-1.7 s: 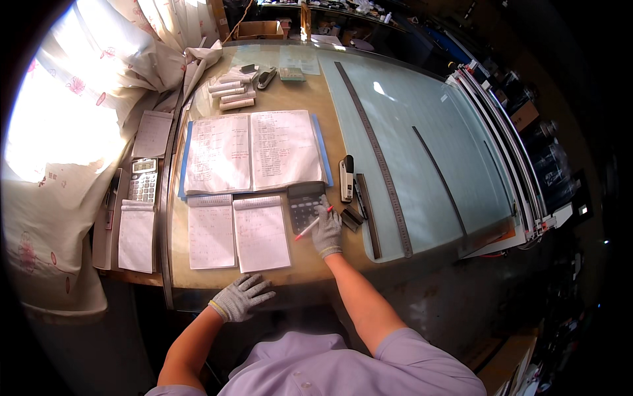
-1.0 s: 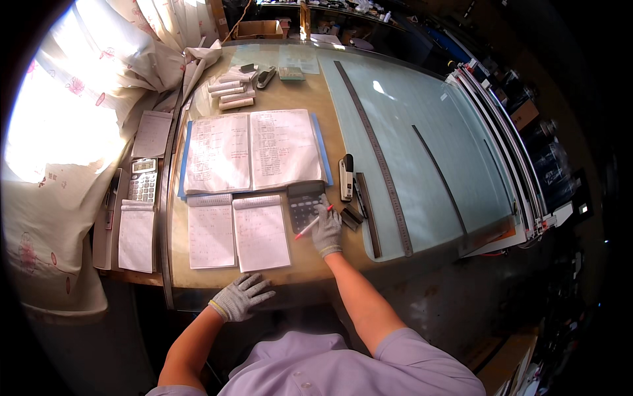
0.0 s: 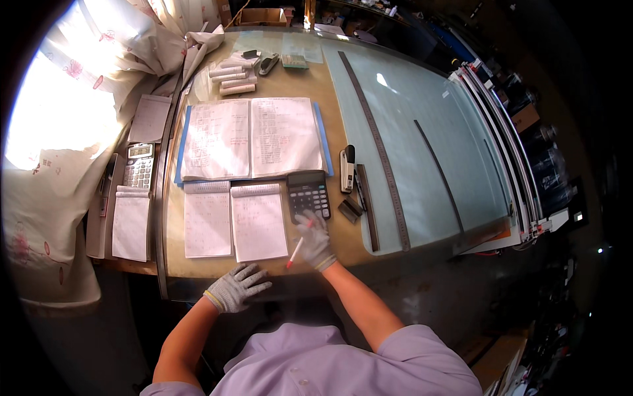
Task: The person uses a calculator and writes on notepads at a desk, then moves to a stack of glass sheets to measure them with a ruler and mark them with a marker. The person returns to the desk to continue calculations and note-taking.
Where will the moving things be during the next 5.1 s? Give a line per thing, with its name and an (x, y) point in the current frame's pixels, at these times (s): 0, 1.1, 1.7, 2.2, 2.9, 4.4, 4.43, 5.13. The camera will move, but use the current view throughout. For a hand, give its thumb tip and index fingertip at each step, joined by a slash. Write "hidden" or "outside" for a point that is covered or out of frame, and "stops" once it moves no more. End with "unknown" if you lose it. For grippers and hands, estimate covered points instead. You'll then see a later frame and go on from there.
red and white marker pen: (300, 245) (313, 233) (315, 236) (331, 268) (364, 269) (353, 263) (354, 264) (446, 242)
medium-length steel ruler: (442, 172) (442, 172) (442, 172) (442, 172) (442, 172) (442, 172) (442, 172) (445, 188)
left hand: (248, 306)/(271, 284) (248, 306)/(270, 284) (248, 305)/(270, 283) (248, 303)/(268, 282) (247, 302)/(267, 281) (258, 294)/(272, 280) (266, 293)/(282, 278) (409, 269)/(425, 255)
right hand: (295, 238)/(298, 227) (309, 227)/(315, 216) (312, 226)/(318, 226) (330, 256)/(335, 256) (365, 256)/(370, 261) (356, 255)/(361, 258) (356, 255)/(361, 256) (450, 241)/(451, 238)

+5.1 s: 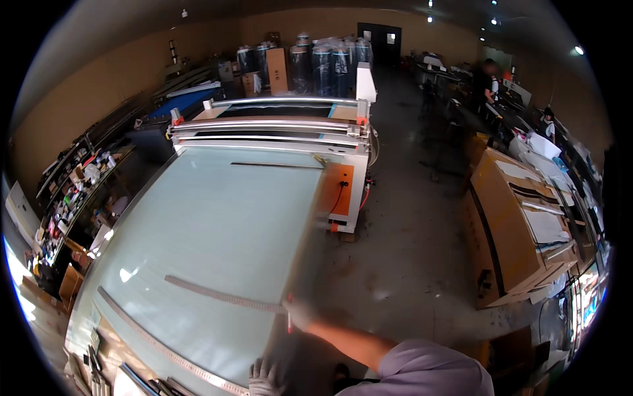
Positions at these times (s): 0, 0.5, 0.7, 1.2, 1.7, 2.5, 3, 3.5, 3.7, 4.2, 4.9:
red and white marker pen: (290, 314) (331, 305) (384, 272) (444, 198) (433, 152) (438, 115) (389, 99) (388, 117) (380, 109) (337, 91) (334, 89)
medium-length steel ruler: (224, 296) (267, 282) (309, 207) (434, 117) (416, 90) (415, 95) (351, 134) (332, 117) (321, 102) (317, 107) (289, 98)
left hand: (287, 378)/(281, 358) (292, 351)/(286, 333) (301, 324)/(297, 306) (398, 197)/(399, 189) (435, 138)/(435, 139) (397, 110)/(394, 113) (360, 143)/(358, 146) (336, 124)/(336, 126) (326, 110)/(325, 111) (319, 110)/(318, 112) (289, 102)/(290, 102)
right hand: (291, 308)/(291, 302) (330, 297)/(336, 296) (377, 259)/(382, 258) (445, 190)/(441, 193) (432, 148)/(432, 146) (435, 112)/(434, 115) (386, 98)/(386, 101) (384, 119)/(386, 119) (377, 110)/(378, 111) (335, 91)/(337, 91) (333, 89)/(334, 89)

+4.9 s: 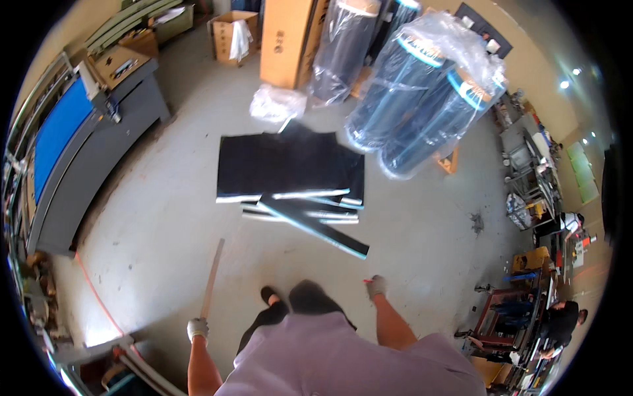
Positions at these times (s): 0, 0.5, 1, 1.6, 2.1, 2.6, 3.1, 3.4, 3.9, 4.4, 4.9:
red and white marker pen: (369, 281) (343, 257) (284, 192) (266, 177) (254, 188) (253, 189) stops
medium-length steel ruler: (213, 278) (209, 192) (223, 154) (236, 170) stops
left hand: (204, 318)/(207, 324) (195, 237)/(198, 243) (225, 189)/(226, 190) (238, 200)/(241, 202) (238, 209)/(240, 211) stops
right hand: (366, 283)/(370, 282) (338, 258)/(344, 261) (275, 187)/(282, 192) (260, 173)/(261, 175) (247, 187)/(251, 187) (246, 189)/(249, 187) (245, 190)/(248, 188) stops

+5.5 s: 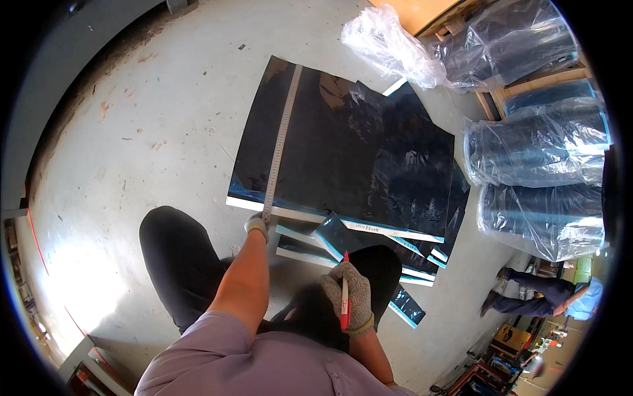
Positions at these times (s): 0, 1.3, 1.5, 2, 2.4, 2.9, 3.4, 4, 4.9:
red and white marker pen: (344, 291) (347, 290) (351, 290) (352, 292) (332, 285) (318, 276) (430, 343) (401, 386) outside
medium-length steel ruler: (281, 140) (288, 142) (287, 141) (287, 142) (294, 130) (327, 158) (350, 165) (222, 234) outside
left hand: (261, 219)/(265, 211) (274, 214)/(272, 216) (273, 213)/(272, 213) (267, 212)/(271, 211) (287, 190)/(289, 185) (279, 206)/(276, 212) (296, 213)/(283, 218) (136, 268)/(113, 250) outside
right hand: (317, 280)/(328, 278) (324, 278)/(334, 277) (326, 279)/(336, 276) (325, 282)/(335, 277) (312, 278)/(320, 270) (304, 267)/(309, 261) (433, 325)/(425, 314) (399, 381)/(397, 385) outside

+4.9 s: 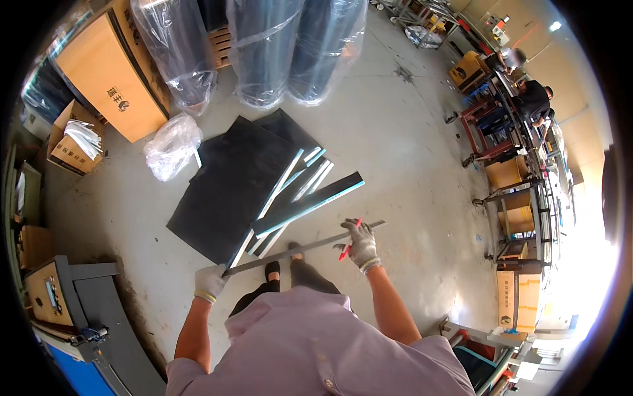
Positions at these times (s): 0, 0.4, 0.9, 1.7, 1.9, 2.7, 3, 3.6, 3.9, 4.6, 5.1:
red and white marker pen: (349, 242) (372, 259) (411, 277) (406, 274) (405, 286) (439, 292) (446, 304) (475, 305) (491, 302) (509, 314) (508, 326)
medium-length steel ruler: (303, 248) (282, 269) (301, 283) (304, 277) (310, 273) (380, 242) (403, 245) (455, 248) (477, 249) (501, 277) (505, 292)
left hand: (230, 272)/(222, 275) (199, 276)/(194, 276) (203, 249)/(200, 255) (182, 225)/(190, 233) (191, 213)/(198, 221) (317, 159)/(314, 157) (360, 146)/(359, 153) (440, 171)/(438, 177) (467, 181)/(465, 186) (500, 218)/(498, 220) (510, 248)/(509, 248)
right hand: (336, 245)/(344, 227) (365, 255)/(371, 252) (396, 264)/(401, 271) (397, 260)/(401, 270) (400, 271)/(403, 281) (441, 284)/(437, 292) (448, 301)/(446, 307) (479, 298)/(473, 305) (493, 296)/(491, 302) (513, 311)/(509, 314) (510, 325)/(507, 327)

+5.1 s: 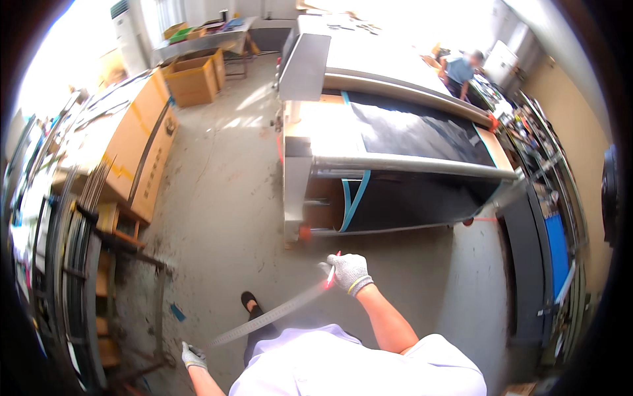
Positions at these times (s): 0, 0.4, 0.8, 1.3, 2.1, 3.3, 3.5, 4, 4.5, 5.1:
red and white marker pen: (333, 270) (291, 249) (241, 209) (211, 121) (249, 71) (323, 45) (326, 53) (318, 55) (316, 59) (309, 56)
medium-length steel ruler: (267, 317) (218, 263) (196, 241) (179, 180) (205, 102) (272, 52) (281, 38) (300, 25) (325, 21) (325, 21)
left hand: (181, 340)/(188, 347) (151, 262)/(157, 268) (145, 259)/(151, 263) (138, 251)/(143, 249) (155, 138)/(158, 139) (238, 52)/(232, 51) (251, 47)/(245, 47) (275, 30)/(274, 30) (299, 22)/(302, 25) (297, 24)/(299, 22)
right hand: (322, 266)/(333, 269) (279, 245)/(295, 248) (233, 199)/(244, 203) (204, 117)/(212, 120) (246, 67)/(248, 71) (323, 43)/(321, 45) (325, 50)/(326, 54) (319, 55)/(320, 55) (318, 59)/(320, 58) (311, 56)/(310, 57)

